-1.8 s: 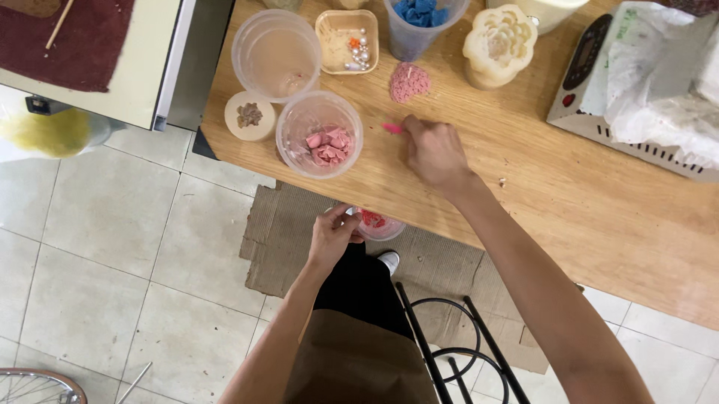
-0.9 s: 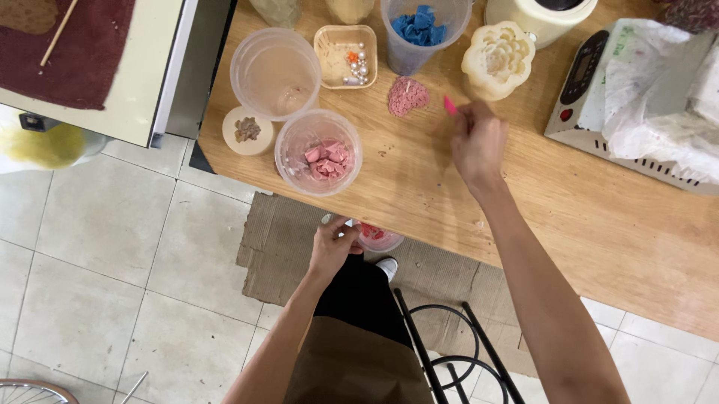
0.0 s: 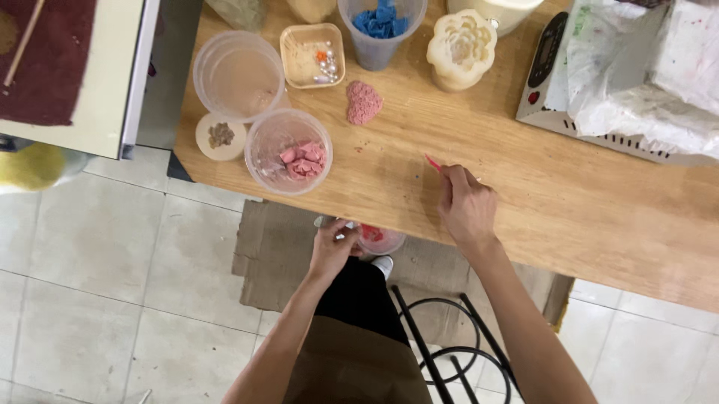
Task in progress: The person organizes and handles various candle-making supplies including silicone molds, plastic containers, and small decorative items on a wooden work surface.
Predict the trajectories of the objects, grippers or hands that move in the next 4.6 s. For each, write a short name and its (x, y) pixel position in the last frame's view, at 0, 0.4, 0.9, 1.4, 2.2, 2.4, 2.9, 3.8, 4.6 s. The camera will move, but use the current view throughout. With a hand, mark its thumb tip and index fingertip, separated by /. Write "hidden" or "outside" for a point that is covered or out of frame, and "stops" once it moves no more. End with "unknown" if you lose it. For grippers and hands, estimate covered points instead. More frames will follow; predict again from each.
pink plastic scraper: (436, 167) (442, 167) (453, 278) (715, 268) hidden hidden hidden (665, 117) (606, 36)
clear plastic cup with red wax bits: (380, 238) (381, 234) (414, 285) (550, 233) (467, 137) (458, 127) (457, 115) (495, 121) (487, 112)
electric hot plate covered with white tissues: (627, 84) (627, 84) (627, 84) (627, 84) (627, 84) (617, 98) (635, 114) outside outside
left hand: (357, 227)/(360, 218) (360, 232)/(360, 219) (393, 275)/(396, 251) (520, 220)/(526, 187) (437, 137)/(439, 106) (424, 129)/(425, 98) (422, 115)/(419, 80) (463, 113)/(461, 86) (457, 106)/(461, 84)
right hand: (448, 177)/(444, 172) (452, 175)/(452, 173) (467, 292)/(462, 274) outside/(718, 289) (559, 115)/(555, 113) (511, 19)/(518, 14) (531, 62)/(541, 39) (684, 115)/(673, 105) (620, 41)/(616, 41)

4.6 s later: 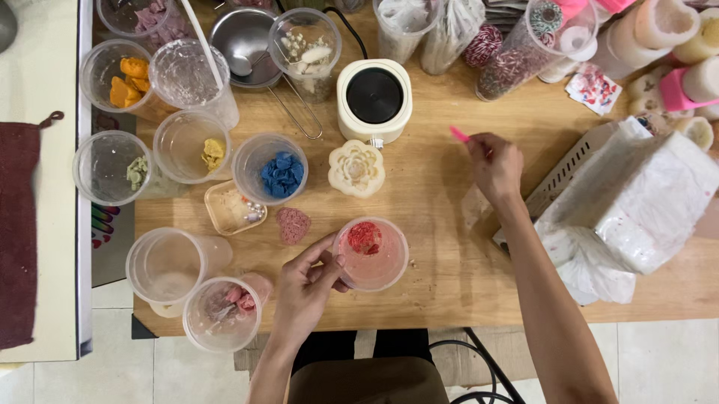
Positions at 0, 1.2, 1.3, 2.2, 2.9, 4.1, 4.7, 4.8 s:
pink plastic scraper: (462, 137) (425, 162) (439, 153) (409, 163) (399, 173) (393, 197) (432, 147) (459, 111)
clear plastic cup with red wax bits: (370, 252) (366, 244) (365, 248) (360, 246) (358, 245) (353, 242) (355, 238) (357, 239)
left hand: (343, 257)/(344, 232) (339, 254)/(339, 230) (338, 254)/(338, 229) (335, 252)/(334, 227) (332, 252)/(332, 228) (327, 251)/(326, 226) (330, 247)/(329, 223) (331, 247)/(331, 223)
right hand: (472, 141)/(471, 137) (447, 170)/(432, 157) (449, 160)/(436, 149) (428, 174)/(416, 161) (417, 180)/(408, 170) (408, 206)/(399, 195) (449, 152)/(439, 155) (470, 116)/(464, 115)

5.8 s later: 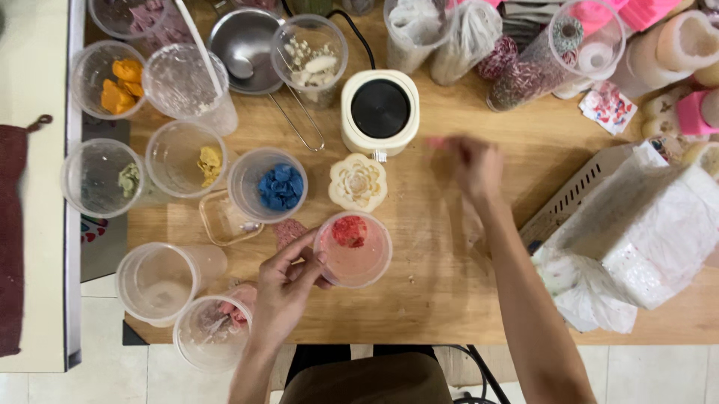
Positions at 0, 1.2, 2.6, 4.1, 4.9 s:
pink plastic scraper: (436, 143) (435, 75) (431, 93) (383, 224) (454, 209)
clear plastic cup with red wax bits: (353, 247) (361, 246) (368, 245) (328, 290) (331, 283)
left hand: (326, 259)/(324, 233) (330, 257)/(327, 230) (337, 252)/(335, 226) (302, 293)/(305, 263) (305, 289)/(309, 260)
right hand: (456, 146)/(448, 145) (450, 83)/(442, 74) (439, 96)/(430, 88) (416, 227)/(395, 224) (467, 210)/(459, 206)

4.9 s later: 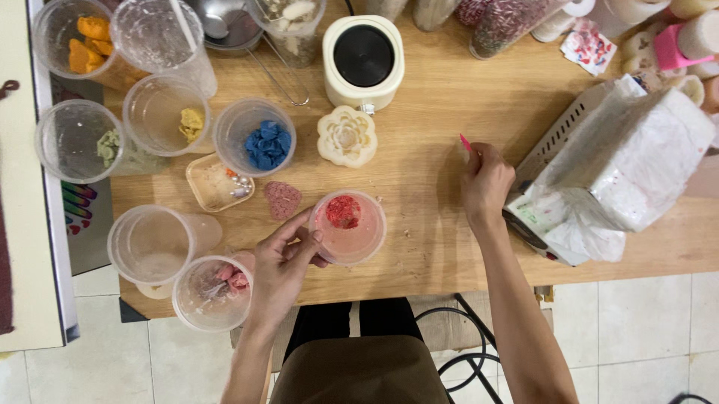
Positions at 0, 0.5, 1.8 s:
pink plastic scraper: (466, 145) (461, 186) (523, 205)
clear plastic cup with red wax bits: (347, 226) (389, 218) (544, 116)
left hand: (320, 235)/(321, 208) (355, 227)/(356, 200) (466, 87)/(449, 104)
right hand: (476, 151)/(467, 148) (463, 206)/(466, 185) (622, 50)/(605, 51)

